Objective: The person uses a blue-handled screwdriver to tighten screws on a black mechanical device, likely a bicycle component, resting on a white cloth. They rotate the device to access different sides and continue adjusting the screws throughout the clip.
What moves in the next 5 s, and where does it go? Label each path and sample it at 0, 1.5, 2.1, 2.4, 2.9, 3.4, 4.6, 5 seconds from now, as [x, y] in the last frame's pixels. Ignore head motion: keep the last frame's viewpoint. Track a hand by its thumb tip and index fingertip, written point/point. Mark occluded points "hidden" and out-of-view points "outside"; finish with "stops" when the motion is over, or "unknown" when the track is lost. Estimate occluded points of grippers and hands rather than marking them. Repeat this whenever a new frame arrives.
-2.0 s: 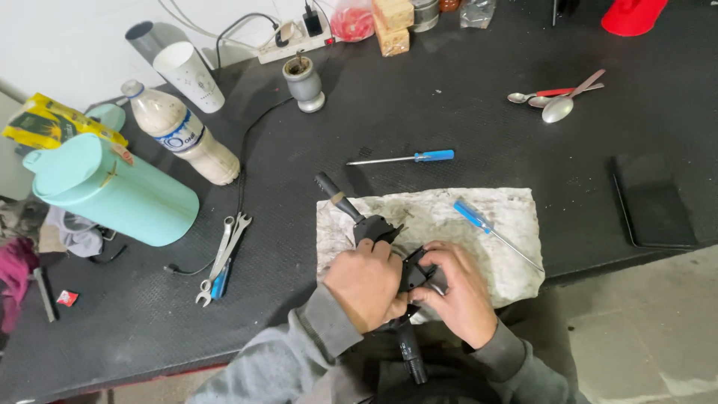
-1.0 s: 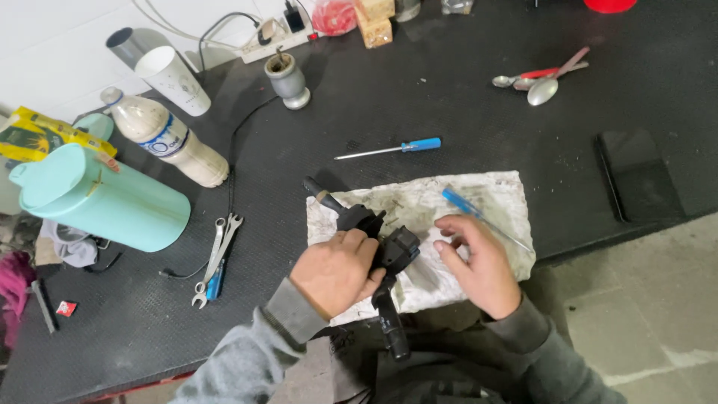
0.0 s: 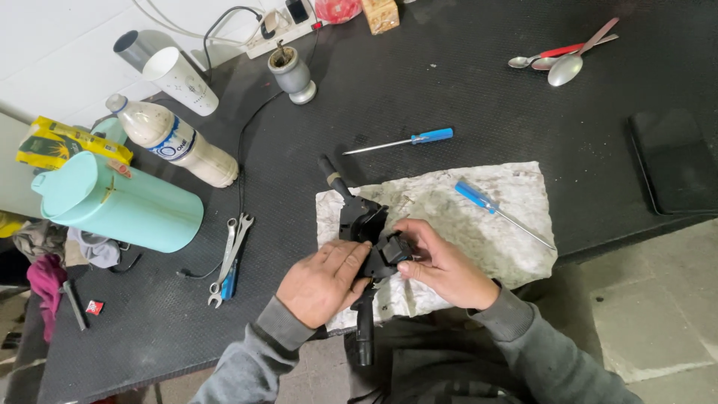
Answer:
small black plastic block: [395, 248] [418, 259] [417, 260] [436, 241] [517, 174] hidden [518, 180] [518, 180]
blue-handled screwdriver: [404, 141] [404, 141] [404, 141] [404, 141] [404, 141] [404, 141] [483, 298] [538, 248]
left hand: [363, 281]/[363, 242] [379, 283]/[392, 246] [377, 283]/[391, 246] [374, 282]/[389, 246] [369, 285]/[384, 247] [378, 282]/[383, 245] [385, 265]/[385, 236] [394, 277]/[385, 236]
right hand: [400, 266]/[395, 229] [423, 272]/[425, 245] [425, 271]/[420, 245] [436, 260]/[433, 237] [513, 193]/[525, 166] [457, 159]/[462, 136] [512, 333]/[487, 300] [539, 275]/[535, 243]

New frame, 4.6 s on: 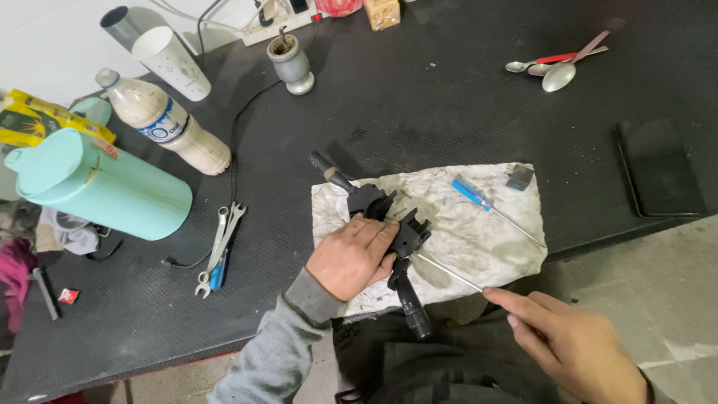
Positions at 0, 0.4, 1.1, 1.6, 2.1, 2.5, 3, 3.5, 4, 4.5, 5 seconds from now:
black switch assembly with two stalks: [389, 227] [386, 224] [393, 222] [388, 232] [379, 228] [376, 228] [375, 226] stops
blue-handled screwdriver: [482, 291] [540, 243] [539, 148] [528, 153] stops
blue-handled screwdriver: [495, 211] [495, 211] [495, 211] [507, 209] [477, 264] [461, 263] [454, 275] [447, 272] stops
left hand: [389, 254]/[391, 224] [400, 266]/[392, 225] [409, 287]/[389, 221] [390, 277]/[386, 228] [383, 267]/[380, 221] [389, 275]/[382, 223] [393, 270]/[382, 224] [393, 269]/[380, 218] [391, 265]/[382, 223] [392, 265]/[385, 220] [395, 269]/[388, 221]
right hand: [513, 326]/[489, 292] [544, 269]/[542, 238] [535, 175]/[535, 159] [490, 210]/[500, 193] [526, 299]/[492, 274] [473, 283]/[466, 259] [466, 292]/[450, 271] [450, 285]/[439, 264] [458, 285]/[448, 265] stops

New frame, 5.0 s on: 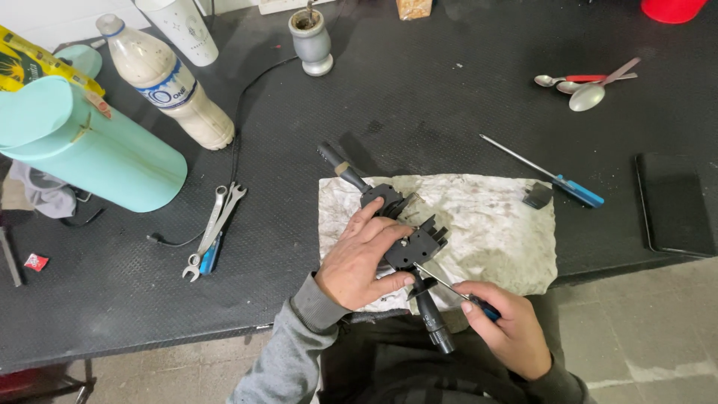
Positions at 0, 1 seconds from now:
blue-handled screwdriver: [460, 293] [496, 230]
left hand: [412, 283]/[410, 232] [408, 222]/[389, 184]
right hand: [467, 305]/[460, 288] [508, 253]/[501, 229]

